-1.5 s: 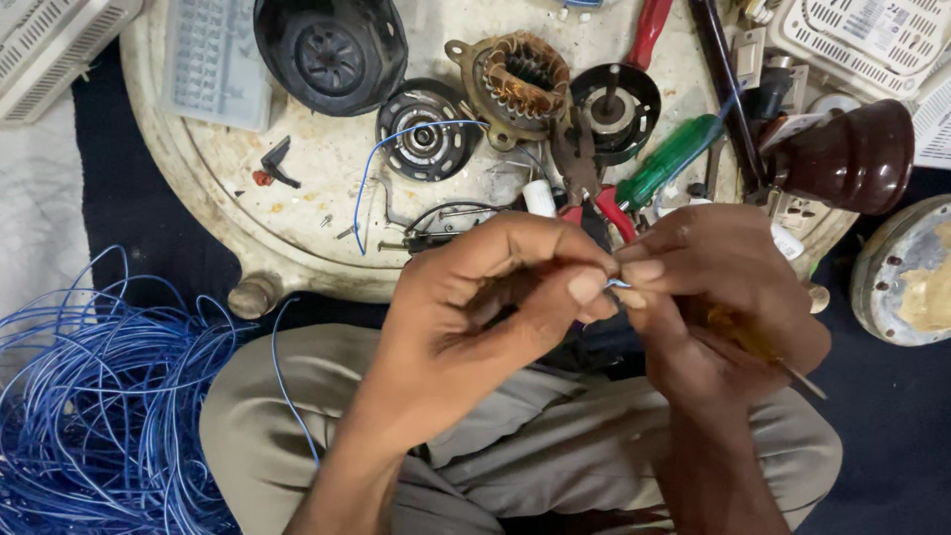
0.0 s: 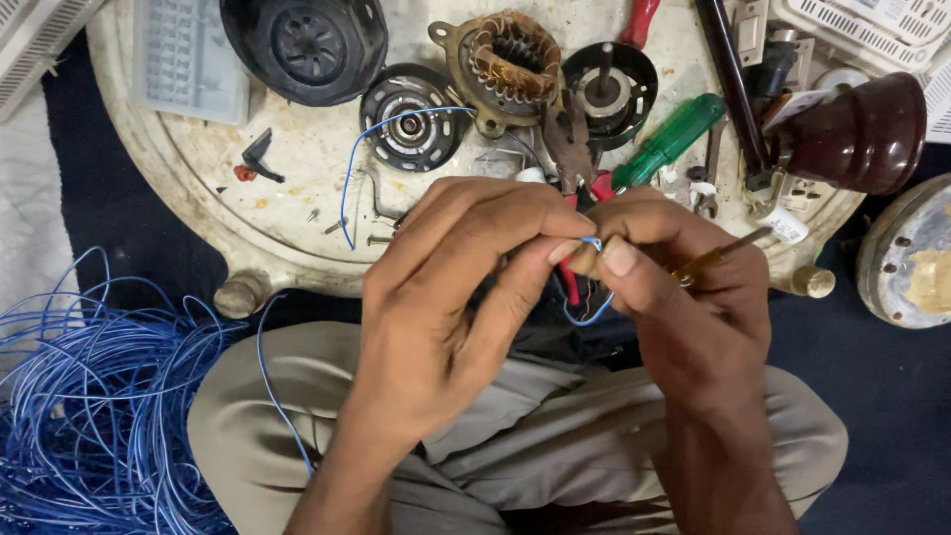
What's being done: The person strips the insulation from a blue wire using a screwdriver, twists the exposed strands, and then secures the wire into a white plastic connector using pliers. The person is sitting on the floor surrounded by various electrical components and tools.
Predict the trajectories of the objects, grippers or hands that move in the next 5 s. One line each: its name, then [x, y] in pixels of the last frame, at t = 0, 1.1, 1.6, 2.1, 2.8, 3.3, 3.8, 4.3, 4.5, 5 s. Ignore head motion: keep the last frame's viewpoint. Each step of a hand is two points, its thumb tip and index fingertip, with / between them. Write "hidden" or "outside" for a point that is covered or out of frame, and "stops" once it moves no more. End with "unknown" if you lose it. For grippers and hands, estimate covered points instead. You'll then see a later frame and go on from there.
short blue wire: [597, 267] [547, 194] [557, 215] [556, 218] [551, 216] [550, 221] [543, 232] [540, 218] [539, 221] [558, 236]
yellow-handled screwdriver: [695, 267] [603, 326] [594, 318] [589, 320] [571, 318] [572, 321] [556, 284] [567, 324] [560, 310] [635, 257]
left hand: [558, 245]/[566, 212] [509, 211]/[516, 176] [526, 231]/[529, 203] [535, 242]/[520, 213] [548, 257]/[509, 222] [546, 255]/[508, 221] [555, 275]/[504, 233] [515, 251]/[499, 227] [506, 248]/[504, 212] [532, 255]/[532, 247]
right hand: [619, 255]/[594, 257] [614, 269]/[531, 259] [603, 274]/[541, 272] [606, 278]/[551, 273] [584, 277]/[548, 271] [581, 280]/[543, 270] [574, 286]/[538, 280] [569, 289]/[537, 277] [563, 297]/[529, 278] [610, 266]/[598, 240]

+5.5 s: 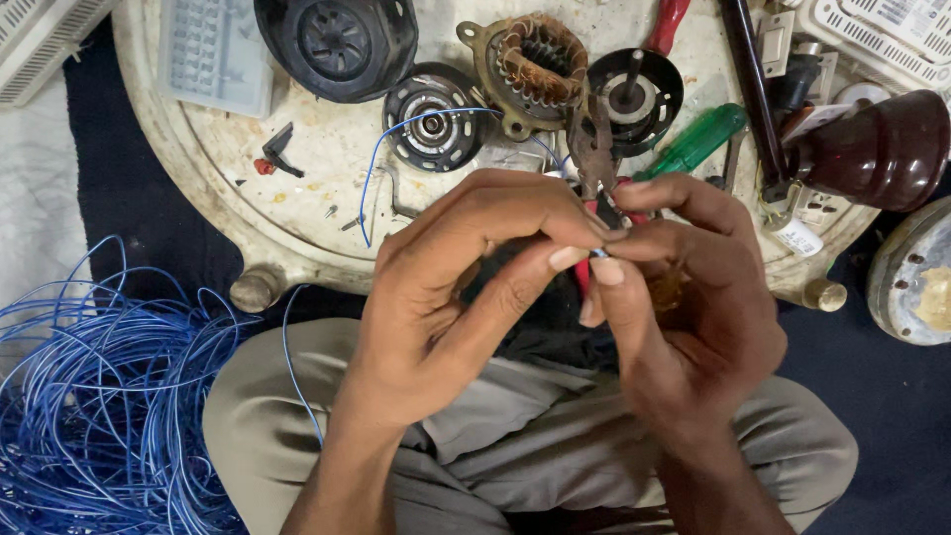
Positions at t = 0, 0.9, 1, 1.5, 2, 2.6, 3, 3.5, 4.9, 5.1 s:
short blue wire: [599, 253] [589, 243] [588, 234] [601, 225] [624, 220] [622, 225] [624, 232] [618, 232] [631, 233] [629, 231]
yellow-handled screwdriver: [667, 285] [709, 321] [705, 315] [700, 323] [764, 304] [739, 319] [743, 314] [731, 297] [739, 283] [729, 284]
left hand: [559, 258]/[571, 241] [563, 258]/[560, 216] [567, 247]/[553, 212] [579, 222]/[560, 195] [589, 240]/[576, 192] [597, 232]/[584, 189] [595, 236]/[586, 195] [596, 238]/[591, 199] [605, 238]/[605, 198] [609, 239]/[611, 199]
right hand: [613, 266]/[632, 240] [596, 250]/[636, 231] [600, 250]/[637, 235] [605, 256]/[632, 230] [632, 243]/[661, 227] [625, 248]/[650, 232] [633, 252]/[649, 240] [641, 244]/[653, 230] stops

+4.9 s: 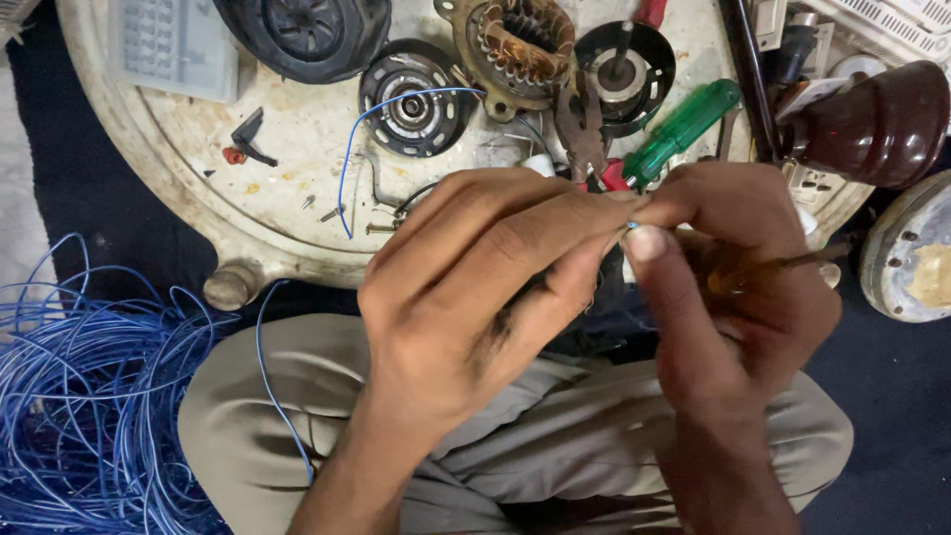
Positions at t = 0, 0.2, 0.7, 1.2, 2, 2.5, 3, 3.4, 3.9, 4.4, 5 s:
short blue wire: [632, 226] [629, 224] [614, 223] [615, 227] [612, 230] [606, 237] [616, 229] [622, 232] [633, 234] [603, 264] [601, 266]
yellow-handled screwdriver: [743, 276] [732, 278] [713, 272] [707, 266] [707, 255] [697, 247] [714, 249] [724, 274] [741, 283] [710, 290] [696, 305]
left hand: [604, 232]/[608, 190] [609, 233]/[614, 191] [595, 225]/[594, 194] [607, 227]/[593, 200] [602, 238]/[594, 209] [613, 253]/[587, 212] [592, 233]/[575, 218] [597, 249]/[605, 207] [613, 247]/[598, 213] [601, 239]/[598, 205] [586, 233]/[574, 229]
right hand: [648, 231]/[659, 215] [641, 235]/[653, 219] [634, 229]/[642, 208] [635, 237]/[634, 215] [629, 245]/[628, 232] [623, 249]/[621, 232] [636, 249]/[634, 232] [635, 251]/[636, 231] [651, 240]/[659, 222] [636, 241]/[661, 197] [619, 222]/[643, 201]

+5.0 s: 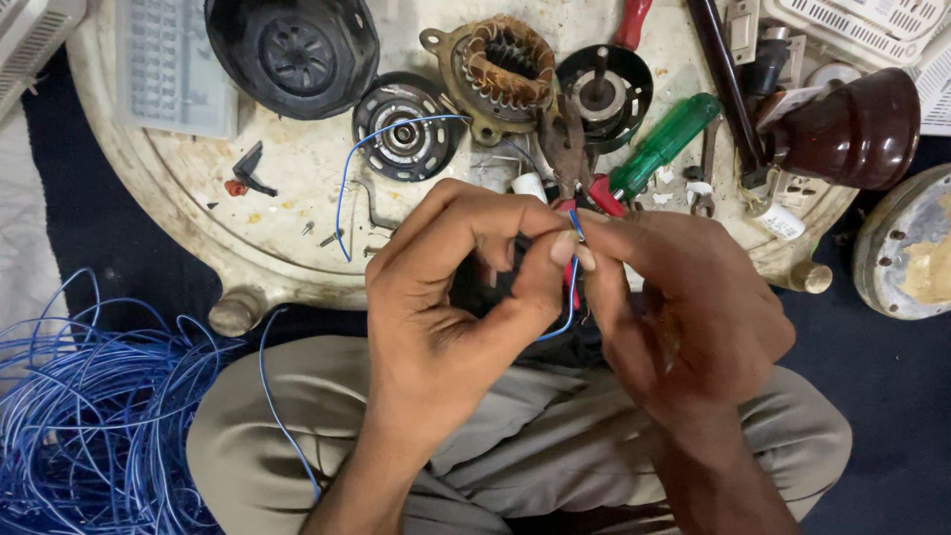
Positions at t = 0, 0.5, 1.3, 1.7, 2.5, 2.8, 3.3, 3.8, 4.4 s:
short blue wire: [574, 276] [572, 266] [565, 277] [576, 283] [563, 307] [511, 234] [566, 306] [588, 294] [566, 316]
yellow-handled screwdriver: [666, 309] [684, 308] [692, 302] [699, 300] [653, 343] [621, 363] [701, 314] [714, 313] hidden
left hand: [557, 247]/[545, 243] [557, 258]/[549, 226] [562, 257]/[543, 254] [565, 260]/[548, 252] [544, 251]/[520, 244] [531, 262]/[504, 255] [540, 215]/[556, 205] [545, 232]/[551, 193] [541, 237]/[550, 200]
right hand: [591, 234]/[607, 214] [600, 241]/[615, 220] [597, 254]/[614, 225] [592, 249]/[611, 222] [556, 245]/[585, 235] [530, 273]/[577, 279] [574, 257]/[634, 213] [607, 240]/[639, 213] [588, 245]/[616, 227]

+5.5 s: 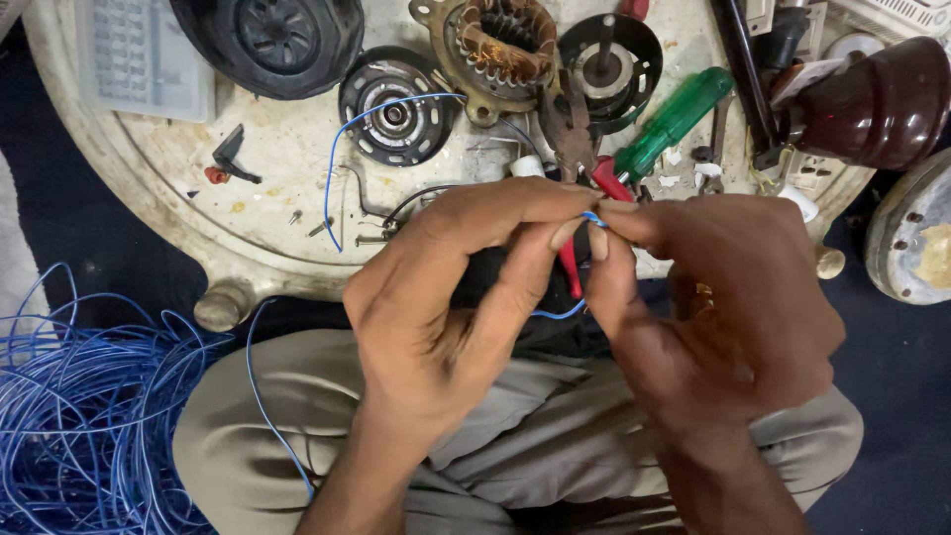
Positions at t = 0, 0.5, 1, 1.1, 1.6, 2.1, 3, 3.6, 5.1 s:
short blue wire: [574, 309] [570, 308] [567, 296] [568, 295] [572, 296] [535, 237] [466, 263] [455, 261] [475, 298]
yellow-handled screwdriver: [703, 300] [698, 301] [692, 307] [688, 306] [698, 297] [636, 294] [596, 252] stops
left hand: [552, 232]/[551, 196] [556, 224]/[553, 199] [553, 215]/[558, 191] [554, 212]/[564, 188] [560, 212]/[566, 171] [499, 194]/[510, 157] [520, 235]/[513, 169] [541, 227]/[491, 169] [554, 241]/[547, 199]
right hand: [604, 233]/[643, 218] [599, 224]/[633, 217] [600, 215]/[628, 211] [600, 215]/[628, 206] [603, 220]/[630, 200] [652, 225]/[563, 269] [598, 270]/[550, 228] [623, 272]/[577, 207] [606, 257]/[580, 231]

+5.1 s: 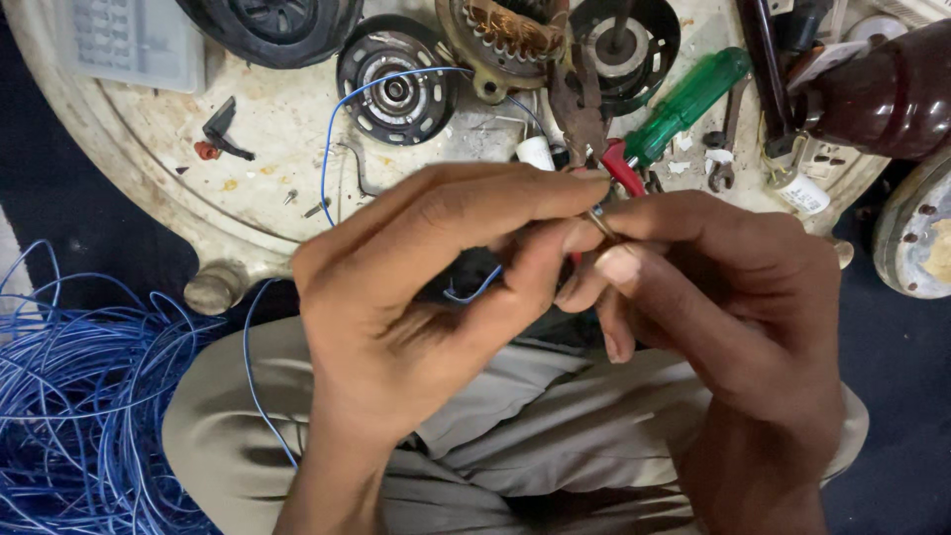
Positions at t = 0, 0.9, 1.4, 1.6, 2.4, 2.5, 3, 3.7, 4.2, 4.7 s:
short blue wire: [484, 284] [447, 253] [537, 217] [569, 204] [595, 190] [598, 190] [594, 183] [599, 240] [607, 222] [601, 247]
yellow-handled screwdriver: [617, 241] [636, 251] [636, 262] [635, 266] [627, 264] [628, 271] [600, 294] [624, 256] [618, 255] hidden
left hand: [570, 224]/[567, 178] [534, 236]/[569, 180] [565, 218]/[561, 160] [550, 232]/[514, 164] [563, 216]/[559, 177] [565, 219]/[557, 174] [544, 216]/[541, 175] [563, 238]/[581, 188] [567, 241]/[569, 196] [574, 264]/[580, 210]
right hand: [621, 243]/[593, 215] [589, 237]/[571, 219] [572, 218]/[605, 196] [579, 228]/[611, 203] [592, 240]/[622, 220] [596, 248]/[636, 218] [626, 249]/[593, 228] [621, 257]/[644, 228] [636, 248]/[626, 223] [623, 261]/[621, 238]

